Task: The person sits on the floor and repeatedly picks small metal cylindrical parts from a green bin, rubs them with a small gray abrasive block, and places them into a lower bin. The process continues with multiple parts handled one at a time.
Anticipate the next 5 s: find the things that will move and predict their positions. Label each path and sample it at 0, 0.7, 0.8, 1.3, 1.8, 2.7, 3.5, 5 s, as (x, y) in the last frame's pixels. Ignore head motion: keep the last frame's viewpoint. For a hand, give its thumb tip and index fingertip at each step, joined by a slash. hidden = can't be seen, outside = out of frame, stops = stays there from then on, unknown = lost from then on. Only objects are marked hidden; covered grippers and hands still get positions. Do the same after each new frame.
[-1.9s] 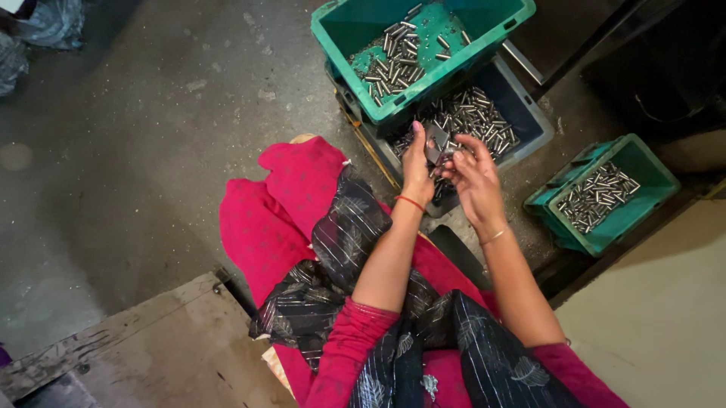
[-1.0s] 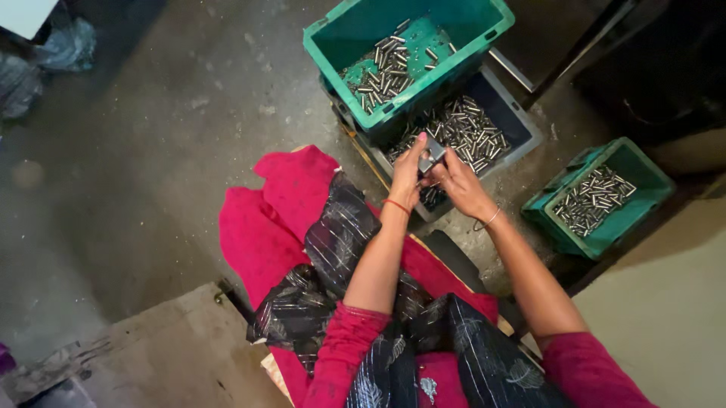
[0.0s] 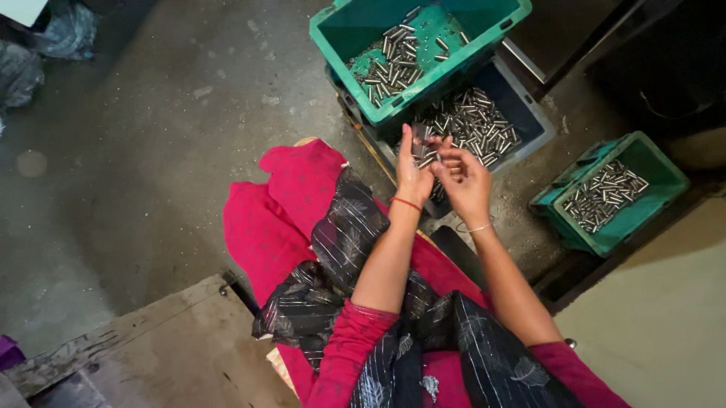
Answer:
gray notched metal block: (420, 139) (430, 145) (414, 139) (425, 139) (424, 138) (440, 145) stops
small steel pin: hidden hidden hidden (429, 162) (439, 153) (446, 154) stops
left hand: (401, 127)/(421, 138) (412, 128)/(427, 139) (400, 127)/(418, 134) (406, 125)/(436, 130) (406, 126)/(434, 133) (422, 128)/(435, 138) (412, 127)/(435, 134) (417, 126)/(434, 141)
right hand: (434, 163)/(439, 153) (441, 155)/(434, 151) (442, 159)/(440, 154) (425, 168)/(439, 157) (448, 153)/(446, 147) (448, 157)/(452, 150) (449, 159)/(445, 146) (456, 153)/(449, 148)

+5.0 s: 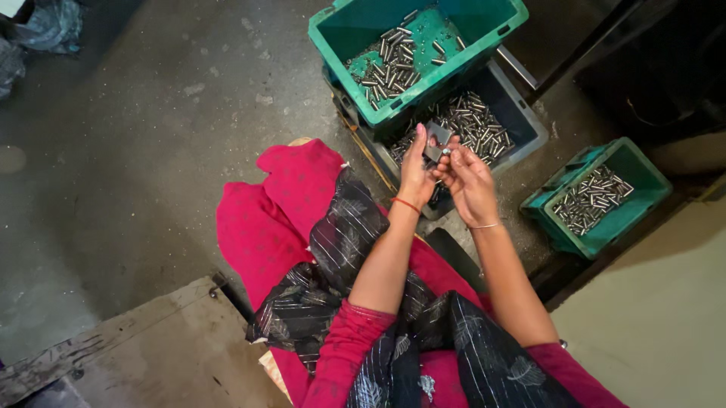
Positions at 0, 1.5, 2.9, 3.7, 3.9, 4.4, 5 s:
gray notched metal block: (437, 142) (441, 147) (443, 146) (455, 129) (480, 107) (474, 111) (468, 116)
left hand: (418, 127)/(434, 143) (422, 132)/(434, 140) (423, 131)/(441, 136) (449, 128)/(456, 131) (475, 114)/(470, 113) (461, 134)/(457, 137) (458, 105)/(454, 114)
right hand: (457, 155)/(450, 149) (453, 158)/(451, 151) (456, 156)/(451, 148) (483, 155)/(494, 142) (517, 84)/(524, 81) (395, 46)/(375, 49) (371, 56)/(372, 54)

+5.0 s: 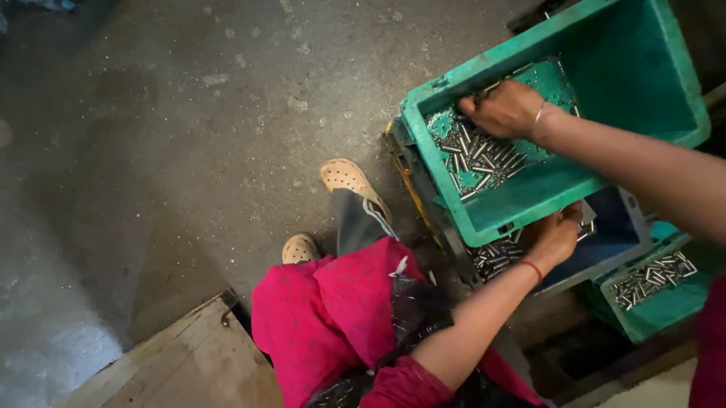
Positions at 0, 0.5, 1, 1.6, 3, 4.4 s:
gray notched metal block: (583, 213) (600, 204) (588, 226) (592, 226) (613, 197) (605, 220)
left hand: (577, 201)/(560, 197) (561, 197)/(589, 203) (568, 205)/(579, 217) (568, 205)/(581, 213) (567, 204)/(586, 202) (577, 200)/(591, 212)
right hand: (474, 109)/(473, 102) (634, 234)/(632, 203) (568, 176)/(554, 147) (538, 173)/(502, 145) (582, 230)/(596, 205) (563, 137)/(595, 84)

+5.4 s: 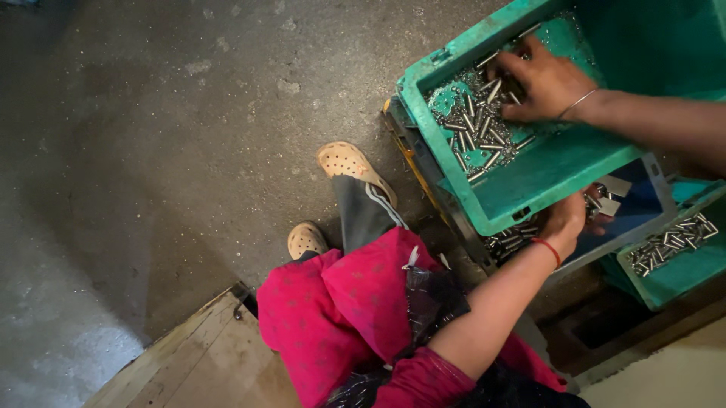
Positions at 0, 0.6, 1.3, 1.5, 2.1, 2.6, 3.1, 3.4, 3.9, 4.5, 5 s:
gray notched metal block: (611, 195) (611, 194) (612, 192) (616, 192) (565, 189) (594, 238) (583, 240) (572, 230) (547, 223) (568, 255) (564, 251)
handful of steel pins: hidden (499, 88) (549, 109) (544, 147) (574, 227) (582, 285) (577, 287) (565, 288) (546, 268) (542, 268) (539, 265)
left hand: (579, 176)/(597, 186) (577, 174)/(595, 184) (583, 171)/(599, 182) (584, 169)/(604, 179) (543, 190)/(551, 202) (571, 224)/(589, 242) (556, 232)/(578, 250) (545, 223)/(565, 239) (526, 213)/(540, 224) (549, 234)/(557, 250) (546, 233)/(553, 252)
right hand: (508, 113)/(493, 69) (509, 103)/(489, 76) (518, 79)/(533, 109) (512, 146)/(527, 163) (622, 233)/(595, 238) (636, 300)/(601, 288) (635, 337)/(602, 296) (636, 349)/(600, 303) (605, 306)/(606, 285) (622, 271)/(615, 254) (587, 297)/(593, 282)

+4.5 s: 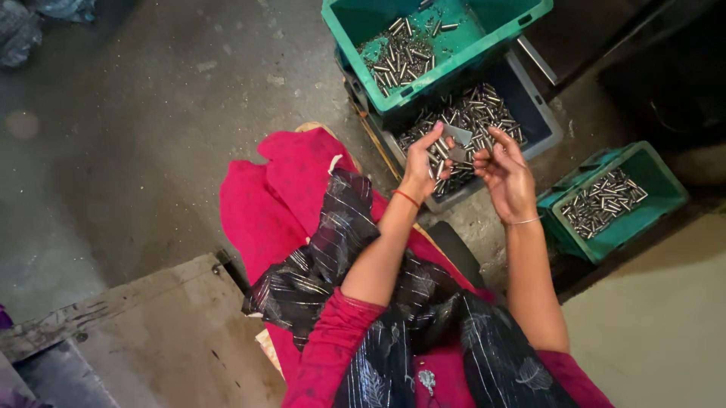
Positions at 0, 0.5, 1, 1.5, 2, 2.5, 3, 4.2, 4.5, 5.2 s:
small steel pin: hidden hidden hidden hidden hidden hidden hidden (480, 146) (464, 151) (469, 151)
right hand: (497, 148)/(491, 136) (465, 164)/(468, 150) (491, 147)/(483, 144) (471, 153)/(470, 145) (452, 163)/(465, 139) (462, 159)/(462, 150) (472, 156)/(468, 148) (487, 152)/(482, 138) (472, 155)/(471, 145) (475, 157)/(475, 149)

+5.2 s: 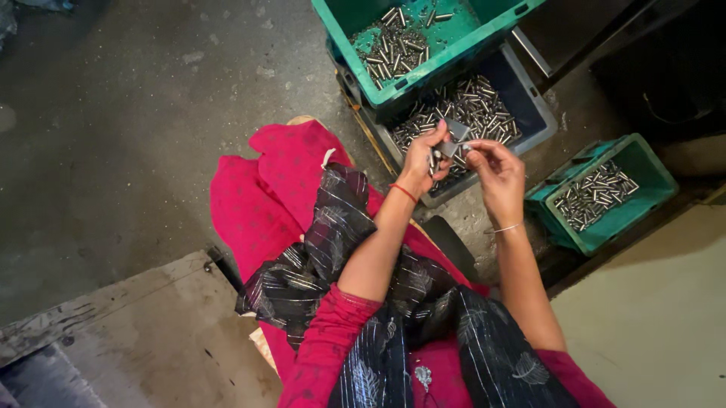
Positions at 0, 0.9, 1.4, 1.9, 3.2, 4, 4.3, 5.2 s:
gray notched metal block: (454, 137) (452, 133) (452, 140) (437, 129) (439, 127) (437, 124) (432, 127) (450, 140)
left hand: (440, 119)/(445, 140) (429, 116)/(445, 139) (437, 118)/(442, 143) (420, 114)/(430, 132) (422, 115)/(433, 132) (421, 112)/(433, 125) (417, 113)/(429, 126) (438, 120)/(443, 139)
right hand: (471, 153)/(472, 145) (445, 155)/(446, 142) (463, 153)/(465, 144) (463, 158)/(470, 144) (468, 156)/(468, 144) (435, 154)/(442, 144) (449, 149)/(443, 135) (460, 147)/(456, 139)

